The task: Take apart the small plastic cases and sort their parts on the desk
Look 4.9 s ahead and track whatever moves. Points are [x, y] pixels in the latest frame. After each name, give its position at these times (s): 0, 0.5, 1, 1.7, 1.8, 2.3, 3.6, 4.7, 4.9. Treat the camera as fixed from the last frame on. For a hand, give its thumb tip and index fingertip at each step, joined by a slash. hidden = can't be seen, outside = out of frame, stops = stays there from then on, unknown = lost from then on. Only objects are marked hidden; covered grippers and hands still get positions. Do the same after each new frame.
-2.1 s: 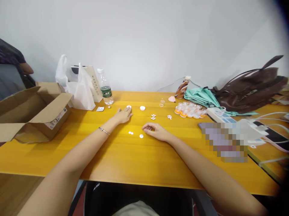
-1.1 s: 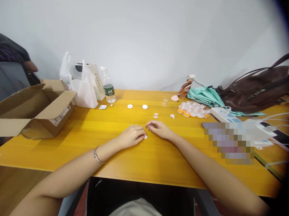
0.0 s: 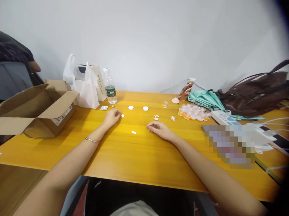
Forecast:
orange round case part: [181, 113] [181, 113] [181, 113] [181, 113] [181, 113] [181, 112] [144, 135] [145, 138] [145, 138]
left hand: [119, 114]/[121, 114] [120, 120]/[120, 121] [123, 117]/[125, 113] [135, 133]/[136, 134] [135, 133]/[135, 134] [133, 133]/[132, 133] [145, 142]/[147, 132] [150, 145]/[145, 135] [151, 153]/[151, 131]
right hand: [149, 128]/[148, 128] [149, 127]/[148, 128] [149, 127]/[148, 127] [152, 122]/[150, 123] [161, 116]/[159, 115] [182, 113]/[185, 108] [143, 138]/[144, 125] [142, 147]/[146, 139] [147, 150]/[144, 134]

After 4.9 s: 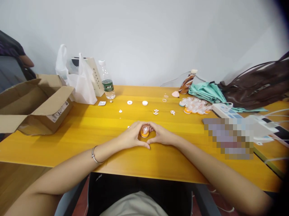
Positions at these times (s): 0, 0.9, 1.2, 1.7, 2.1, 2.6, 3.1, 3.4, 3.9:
orange round case part: [144, 133] [146, 135] [146, 135] [146, 135] [145, 134] [145, 135] [145, 135] [145, 135] [146, 139]
clear plastic case lid: [145, 129] [148, 132] [148, 133] [148, 132] [147, 132] [147, 132] [146, 132] [146, 133] [148, 136]
white plastic gear insert: [145, 130] [148, 132] [148, 133] [147, 132] [147, 132] [147, 132] [147, 132] [146, 133] [148, 137]
left hand: [150, 148]/[150, 126] [148, 140]/[145, 134] [148, 140]/[145, 134] [148, 140]/[145, 133] [148, 140]/[145, 134] [147, 140]/[143, 134] [147, 141]/[144, 134] [146, 141]/[144, 134] [143, 145]/[145, 137]
right hand: [147, 144]/[144, 129] [145, 136]/[147, 120] [145, 137]/[146, 121] [146, 137]/[146, 125] [145, 138]/[145, 125] [146, 137]/[145, 128] [144, 138]/[143, 128] [144, 138]/[145, 127] [145, 141]/[145, 134]

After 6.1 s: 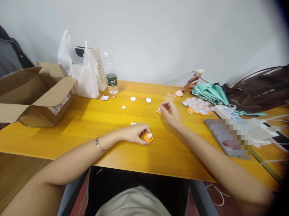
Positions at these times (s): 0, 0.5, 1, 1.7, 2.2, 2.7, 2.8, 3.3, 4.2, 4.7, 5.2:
white plastic gear insert: [149, 136] [149, 135] [151, 137] [159, 122] [153, 127] [151, 126] [152, 128] [151, 124] [152, 125] stops
left hand: [148, 145]/[148, 136] [149, 144]/[147, 136] [149, 145]/[147, 136] [149, 147]/[151, 137] [154, 131]/[156, 126] [152, 131]/[153, 124] [152, 133]/[154, 125] [149, 125]/[152, 120] [150, 124]/[150, 125] [153, 129]/[154, 124] [152, 131]/[154, 126]
right hand: [161, 108]/[162, 108] [149, 137]/[149, 137] [150, 138]/[149, 138] [157, 122]/[154, 117] [156, 130]/[159, 122] [158, 128]/[158, 130] [158, 127]/[158, 128] [152, 128]/[153, 124] [154, 125]/[153, 124] stops

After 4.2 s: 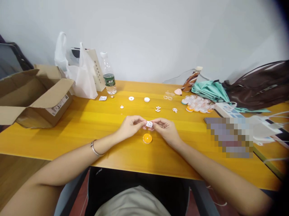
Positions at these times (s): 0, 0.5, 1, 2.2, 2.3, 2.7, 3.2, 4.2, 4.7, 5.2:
white plastic gear insert: [149, 124] [151, 124] [150, 126] [143, 117] [143, 117] [143, 117] [148, 124] stops
left hand: [147, 123]/[148, 124] [150, 128]/[151, 123] [149, 130]/[151, 125] [142, 120]/[145, 117] [142, 120]/[145, 117] [143, 119]/[147, 116] [147, 125]/[148, 118] [146, 124]/[145, 129] stops
right hand: [151, 124]/[150, 123] [151, 123]/[152, 123] [150, 125]/[151, 124] [163, 113]/[162, 109] [163, 113]/[162, 108] [163, 111]/[163, 110] [149, 126]/[145, 122] [149, 124]/[151, 127] [149, 123]/[148, 122] [148, 124]/[150, 125]

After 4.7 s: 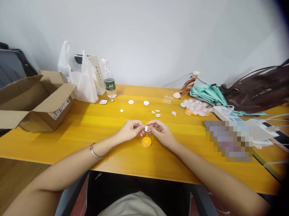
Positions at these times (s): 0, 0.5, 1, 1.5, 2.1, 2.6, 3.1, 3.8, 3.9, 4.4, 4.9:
white plastic gear insert: [147, 129] [147, 128] [147, 129] [146, 127] [146, 127] [147, 128] [183, 110] [178, 115] stops
left hand: [147, 126]/[145, 131] [147, 126]/[145, 130] [146, 127]/[144, 131] [146, 126]/[144, 129] [146, 125]/[144, 129] [148, 127]/[145, 130] [146, 125]/[145, 129] [146, 127]/[145, 131] [146, 128]/[145, 131] [147, 149]/[146, 139] [146, 147]/[144, 139]
right hand: [148, 127]/[148, 125] [147, 127]/[149, 128] [162, 114]/[163, 113] [159, 112]/[161, 113] [159, 111]/[161, 112] [149, 131]/[146, 127] [181, 108]/[181, 107] [180, 111]/[179, 112] [181, 109]/[179, 111] [153, 146]/[152, 135] [151, 144]/[148, 138]

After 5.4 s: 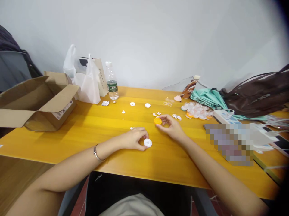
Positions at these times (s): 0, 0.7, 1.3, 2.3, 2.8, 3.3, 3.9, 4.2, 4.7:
orange round case part: [158, 121] [154, 104] stops
left hand: [146, 148]/[148, 141] [146, 148]/[148, 141] [147, 148]/[148, 141] [148, 144]/[146, 142] [147, 144]/[144, 143] [147, 144]/[147, 143] [129, 125]/[130, 126] [132, 122]/[132, 123] [149, 141]/[149, 142]
right hand: [157, 124]/[158, 118] [154, 106]/[155, 103] [155, 108]/[156, 108] [150, 147]/[150, 142] [150, 147]/[151, 143] [151, 147]/[150, 142] [150, 145]/[149, 141] stops

